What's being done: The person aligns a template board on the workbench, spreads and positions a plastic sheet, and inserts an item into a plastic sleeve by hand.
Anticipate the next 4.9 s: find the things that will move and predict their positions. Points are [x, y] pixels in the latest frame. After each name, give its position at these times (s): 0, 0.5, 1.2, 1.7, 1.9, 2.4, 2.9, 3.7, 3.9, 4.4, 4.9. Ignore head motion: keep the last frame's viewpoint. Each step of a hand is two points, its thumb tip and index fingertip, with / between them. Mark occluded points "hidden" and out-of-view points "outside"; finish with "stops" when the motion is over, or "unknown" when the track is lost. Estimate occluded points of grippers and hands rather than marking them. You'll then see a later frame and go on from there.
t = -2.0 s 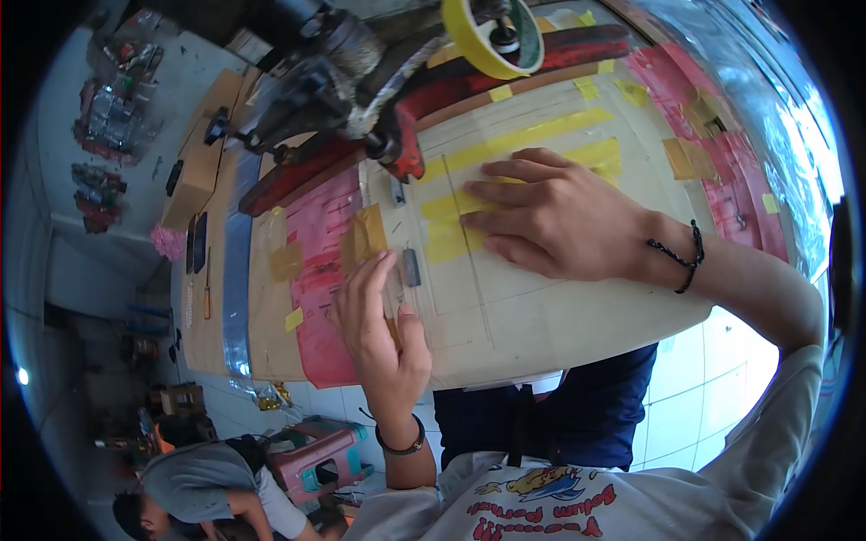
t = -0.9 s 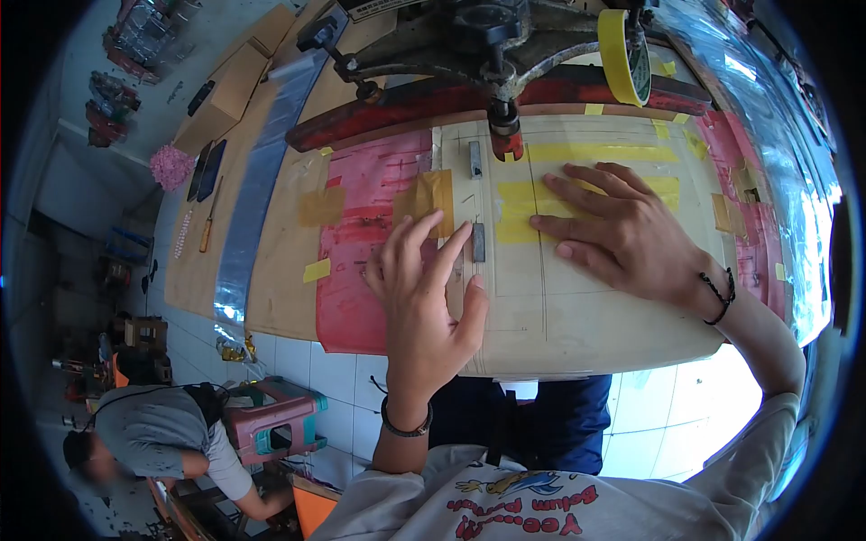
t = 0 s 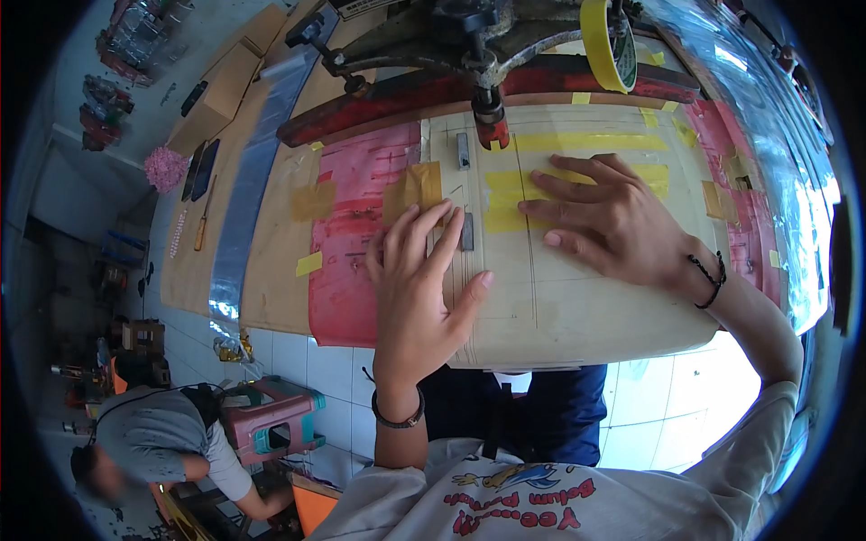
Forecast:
right hand: [554, 241]/[534, 206] [555, 245]/[536, 219] [554, 257]/[534, 228] [552, 260]/[533, 230] [552, 260]/[531, 230] [554, 257]/[532, 226] [554, 249]/[535, 215] [557, 246]/[535, 211] stops

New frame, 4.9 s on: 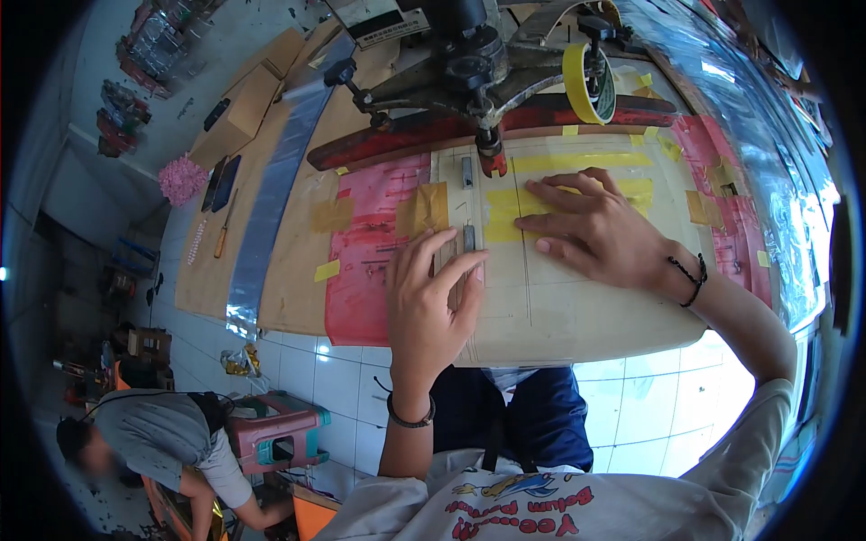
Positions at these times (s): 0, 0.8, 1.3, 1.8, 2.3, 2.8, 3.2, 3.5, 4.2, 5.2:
left hand: [473, 273]/[479, 255] [494, 290]/[493, 252] [497, 286]/[496, 249] [496, 284]/[493, 250] [493, 286]/[495, 253] [493, 288]/[492, 257] [480, 284]/[482, 253] [471, 340]/[470, 310] [500, 403]/[504, 387] [498, 400]/[496, 394]
right hand: [547, 247]/[530, 221] [551, 244]/[533, 208] [549, 243]/[536, 211] [549, 239]/[538, 212] [550, 235]/[538, 202] [551, 241]/[536, 205] [548, 237]/[534, 202] [560, 225]/[555, 207] [473, 408]/[489, 415] [478, 388]/[491, 406]

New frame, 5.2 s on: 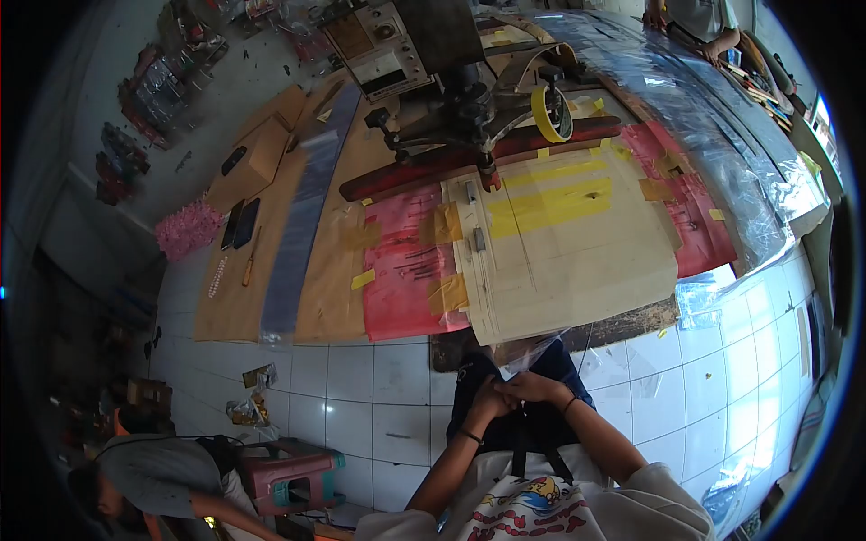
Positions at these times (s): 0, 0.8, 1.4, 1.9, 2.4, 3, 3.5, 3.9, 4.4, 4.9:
left hand: [514, 404]/[511, 400] [513, 400]/[509, 394] [514, 403]/[509, 400] [512, 400]/[508, 396] [513, 398]/[507, 395] [512, 395]/[507, 390] [513, 388]/[506, 381] [508, 382]/[506, 374] [510, 375]/[496, 365] [502, 381]/[493, 368]
right hand: [496, 386]/[510, 404] [494, 381]/[506, 399] [494, 385]/[506, 403] [496, 383]/[501, 398] [498, 381]/[500, 392] [496, 377]/[497, 389] [497, 372]/[496, 380] [490, 377]/[487, 380] [514, 376]/[511, 368] [518, 361]/[523, 354]

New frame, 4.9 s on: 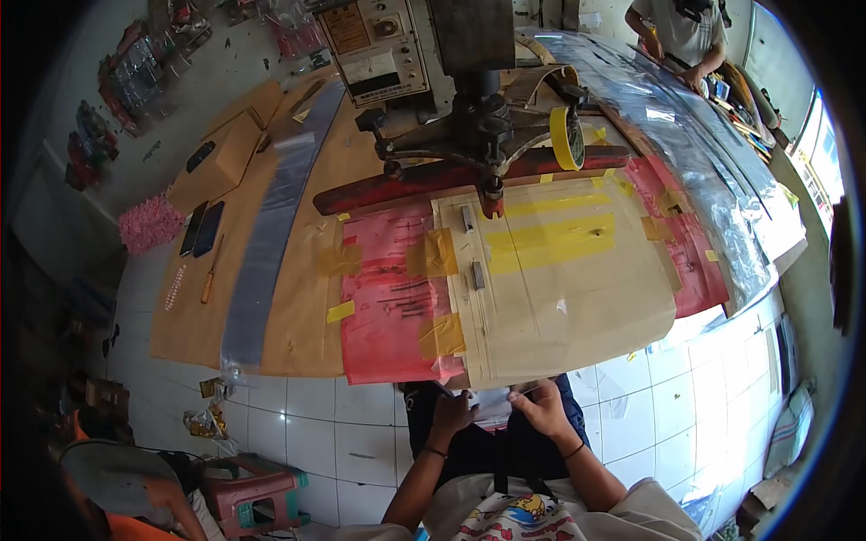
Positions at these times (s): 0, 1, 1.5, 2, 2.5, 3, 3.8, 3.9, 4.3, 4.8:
small clear plastic sleeve: [491, 404] [465, 409] [425, 441] [461, 425] [491, 420] [493, 410] [480, 409] [484, 409] [493, 410] [496, 407]
left hand: [477, 409]/[467, 395] [405, 386]/[458, 373] [356, 420]/[374, 394] [440, 405]/[444, 396] [465, 399]/[470, 386] [484, 413]/[479, 420] [465, 405]/[456, 395] [478, 412]/[471, 395] [482, 416]/[484, 413] [477, 411]/[477, 406]
right hand: [507, 399]/[510, 391] [484, 442]/[489, 438] [486, 436]/[494, 433] [482, 430]/[485, 393] [501, 399]/[501, 398] [513, 387]/[510, 388] [498, 402]/[495, 395] [498, 400]/[495, 394] [504, 392]/[500, 390] [512, 399]/[517, 399]

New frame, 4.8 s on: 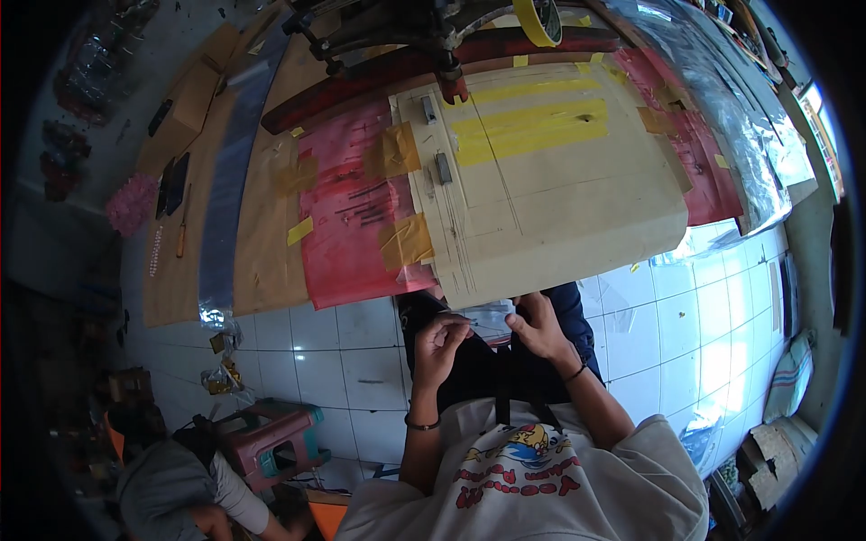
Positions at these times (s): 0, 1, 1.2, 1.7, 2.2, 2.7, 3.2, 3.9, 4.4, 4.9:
small clear plastic sleeve: [486, 322] [480, 325] [480, 328] [457, 330] [457, 336] [466, 336] [485, 331] [468, 328] [485, 327] [492, 365]
left hand: [465, 327]/[465, 322] [476, 324]/[472, 325] [473, 326]/[468, 329] [422, 326]/[427, 340] [424, 316]/[424, 306] [449, 326]/[450, 322] [475, 330]/[471, 332] [446, 319]/[447, 326] [466, 324]/[467, 319] [468, 368]/[479, 370]
right hand: [502, 313]/[509, 312] [487, 328]/[489, 325] [486, 327]/[489, 328] [490, 328]/[483, 318] [487, 334]/[485, 343] [484, 339]/[480, 339] [490, 327]/[488, 330] [498, 311]/[487, 328] [506, 305]/[489, 322] [498, 400]/[464, 346]

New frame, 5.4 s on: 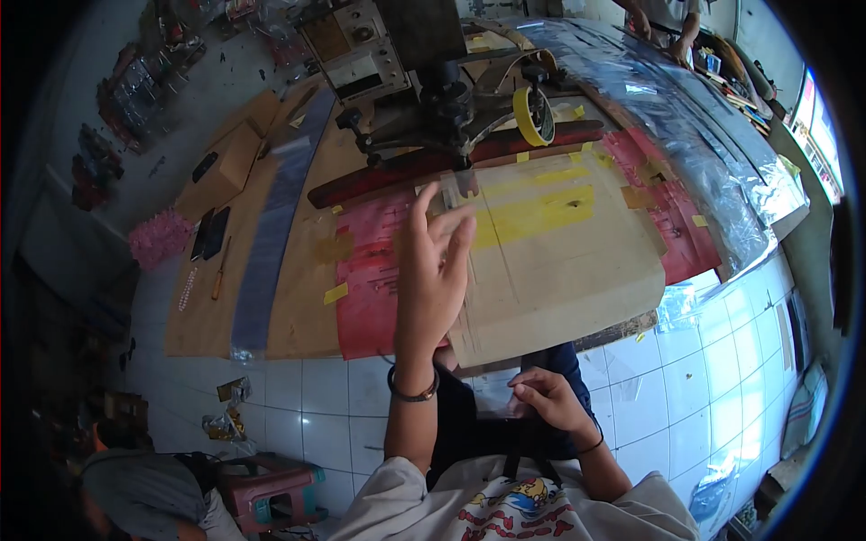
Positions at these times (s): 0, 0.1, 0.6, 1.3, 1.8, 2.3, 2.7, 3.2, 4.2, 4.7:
small clear plastic sleeve: [498, 399] [505, 397] [511, 414] [573, 303] hidden hidden hidden hidden hidden hidden
left hand: [465, 230]/[450, 201] [478, 251]/[460, 212] [530, 322]/[520, 277] [519, 297]/[511, 264] [511, 284]/[491, 253] [526, 293]/[494, 255] [527, 294]/[494, 255] [519, 289]/[495, 254] [533, 310]/[511, 250] [537, 325]/[528, 256]
right hand: [516, 395]/[508, 389] [528, 387]/[520, 388] [529, 416]/[527, 411] [579, 300]/[580, 298] [522, 267]/[508, 239] [515, 232]/[496, 210] unknown

